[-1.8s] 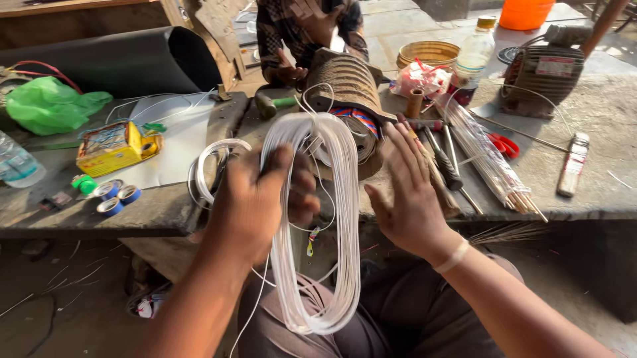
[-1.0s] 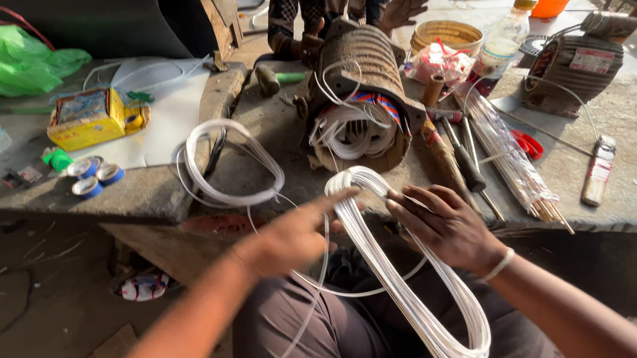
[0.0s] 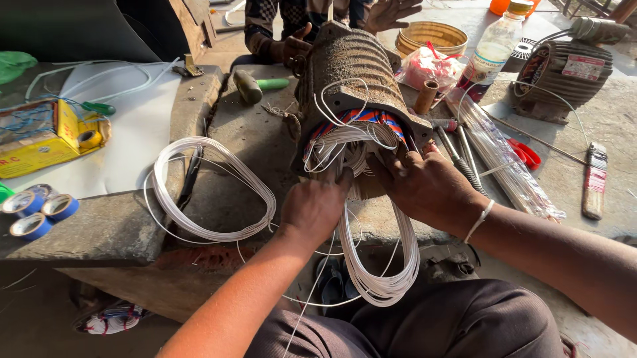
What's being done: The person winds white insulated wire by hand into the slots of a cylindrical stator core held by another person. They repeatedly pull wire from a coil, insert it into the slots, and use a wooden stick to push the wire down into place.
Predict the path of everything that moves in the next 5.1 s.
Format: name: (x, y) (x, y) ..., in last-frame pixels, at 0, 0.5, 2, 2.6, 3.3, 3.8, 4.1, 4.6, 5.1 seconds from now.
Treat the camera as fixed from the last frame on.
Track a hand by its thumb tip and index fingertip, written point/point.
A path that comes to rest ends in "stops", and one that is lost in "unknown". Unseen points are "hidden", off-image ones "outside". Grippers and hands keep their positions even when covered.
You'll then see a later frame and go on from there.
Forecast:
long white wire coil: (376, 234) (400, 243) (379, 266) (385, 253) (385, 247) (377, 242) (373, 236) (382, 243) (380, 237)
left hand: (333, 191)/(346, 170) (352, 187)/(357, 176) (368, 155)/(363, 151) (324, 215)/(352, 179) (334, 194)/(349, 171) (334, 187)/(343, 163) (334, 191)/(344, 165) (331, 205)/(350, 167) (335, 190)/(349, 157)
right hand: (396, 187)/(377, 155) (405, 192)/(387, 160) (397, 237)/(379, 210) (401, 226)/(381, 199) (398, 212)/(380, 185) (396, 194)/(371, 170) (397, 190)/(372, 169) (397, 196)/(381, 183) (392, 190)/(390, 182)

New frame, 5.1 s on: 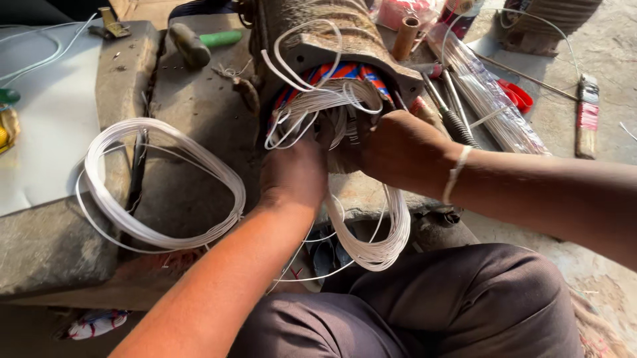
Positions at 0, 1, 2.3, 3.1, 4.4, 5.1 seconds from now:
long white wire coil: (366, 204) (372, 196) (343, 192) (391, 182) (392, 170) (341, 193)
left hand: (311, 158)/(322, 119) (320, 163)/(314, 168) (299, 162)/(297, 150) (340, 148)/(340, 147) (355, 145)/(352, 150) (250, 24)/(281, 6)
right hand: (375, 151)/(372, 143) (372, 146)/(363, 127) (357, 147)/(351, 126) (394, 132)/(398, 113) (376, 132)/(386, 120) (291, 156)/(307, 153)

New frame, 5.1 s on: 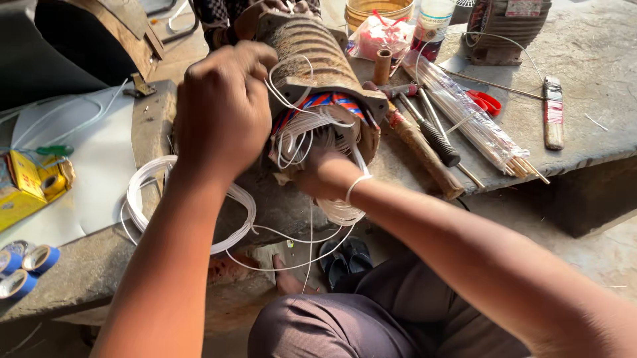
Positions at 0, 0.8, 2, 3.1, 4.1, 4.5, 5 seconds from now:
long white wire coil: (340, 204) (338, 203) (341, 181) (371, 176) (343, 182) (339, 151) (335, 148)
left hand: (246, 77)/(267, 62) (268, 57)/(285, 56) (284, 191)/(291, 182) (343, 162)/(341, 165) (319, 178)/(320, 177) (276, 202)/(284, 185) (277, 208)/(284, 193)
right hand: (293, 176)/(307, 173) (298, 182)/(313, 180) (361, 160)/(362, 149) (367, 143)/(372, 133) (356, 198)/(339, 157) (308, 190)/(311, 183) (307, 185)/(310, 180)

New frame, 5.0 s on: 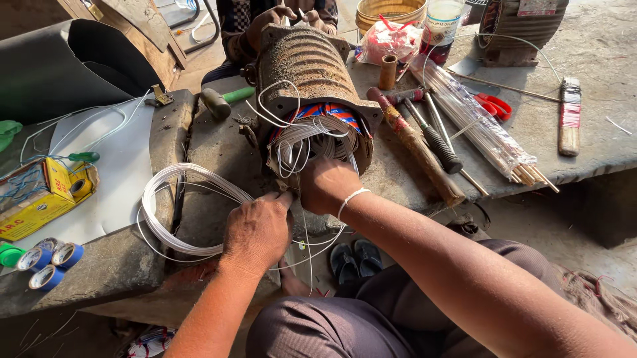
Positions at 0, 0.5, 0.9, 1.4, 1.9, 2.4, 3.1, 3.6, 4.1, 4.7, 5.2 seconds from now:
long white wire coil: (340, 154) (335, 146) (329, 152) (345, 135) (347, 133) (338, 154) (337, 151) (347, 153) (350, 155) (331, 144) (335, 141)
left hand: (281, 213)/(288, 199) (272, 217)/(283, 201) (354, 203)/(353, 156) (380, 173)/(355, 138) (373, 178)/(347, 126) (361, 203)/(350, 181) (326, 180)/(320, 187) (356, 173)/(339, 171) (340, 170)/(334, 167) (328, 170)/(322, 173) (339, 169)/(330, 166)
right hand: (312, 191)/(316, 185) (300, 186)/(306, 180) (385, 180)/(356, 145) (312, 61)/(306, 50) (304, 64)/(306, 55) (338, 114)/(316, 104) (368, 157)/(373, 159) (364, 158)/(364, 148) (366, 170)/(365, 156) (345, 159)/(342, 151) (351, 158)/(342, 149)

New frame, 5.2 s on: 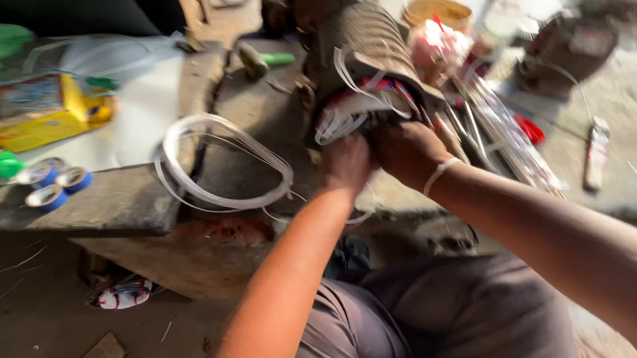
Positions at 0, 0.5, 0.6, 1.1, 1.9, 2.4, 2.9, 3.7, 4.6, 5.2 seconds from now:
long white wire coil: (370, 129) (381, 123) (392, 122) (397, 113) (398, 115) (385, 120) (365, 132) (380, 135) (377, 134) (374, 134)
left hand: (365, 159)/(355, 154) (370, 139)/(363, 121) (381, 144)/(375, 138) (409, 131)/(404, 131) (410, 120)/(403, 113) (396, 118)/(388, 98) (377, 149)/(374, 148) (382, 157)/(384, 127) (383, 164)/(383, 134) (383, 167)/(385, 135)
right hand: (384, 150)/(378, 139) (393, 148)/(381, 136) (417, 150)/(397, 151) (399, 32)/(391, 37) (396, 26)/(396, 40) (380, 44)/(369, 48) outside (569, 223)/(564, 220) (585, 221)/(583, 213) (552, 207)/(558, 201)

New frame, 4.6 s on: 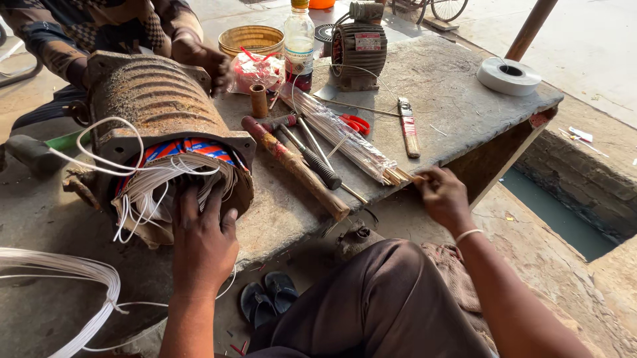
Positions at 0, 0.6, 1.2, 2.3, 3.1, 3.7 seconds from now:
long white wire coil: (214, 184) (209, 187) (203, 188) (217, 178) (238, 161) (245, 154)
thin wooden stick: (400, 173) (391, 175) (427, 184) (309, 203) (334, 239) (360, 220)
left hand: (234, 212)/(220, 182) (235, 215)/(221, 183) (236, 209)/(228, 187) (281, 183)/(293, 178) (252, 185)/(244, 166) (267, 169)/(251, 147)
right hand: (421, 179)/(419, 173) (396, 179)/(398, 172) (467, 202)/(455, 202) (323, 220)/(315, 204) (262, 202)/(241, 169) (267, 178)/(272, 165)

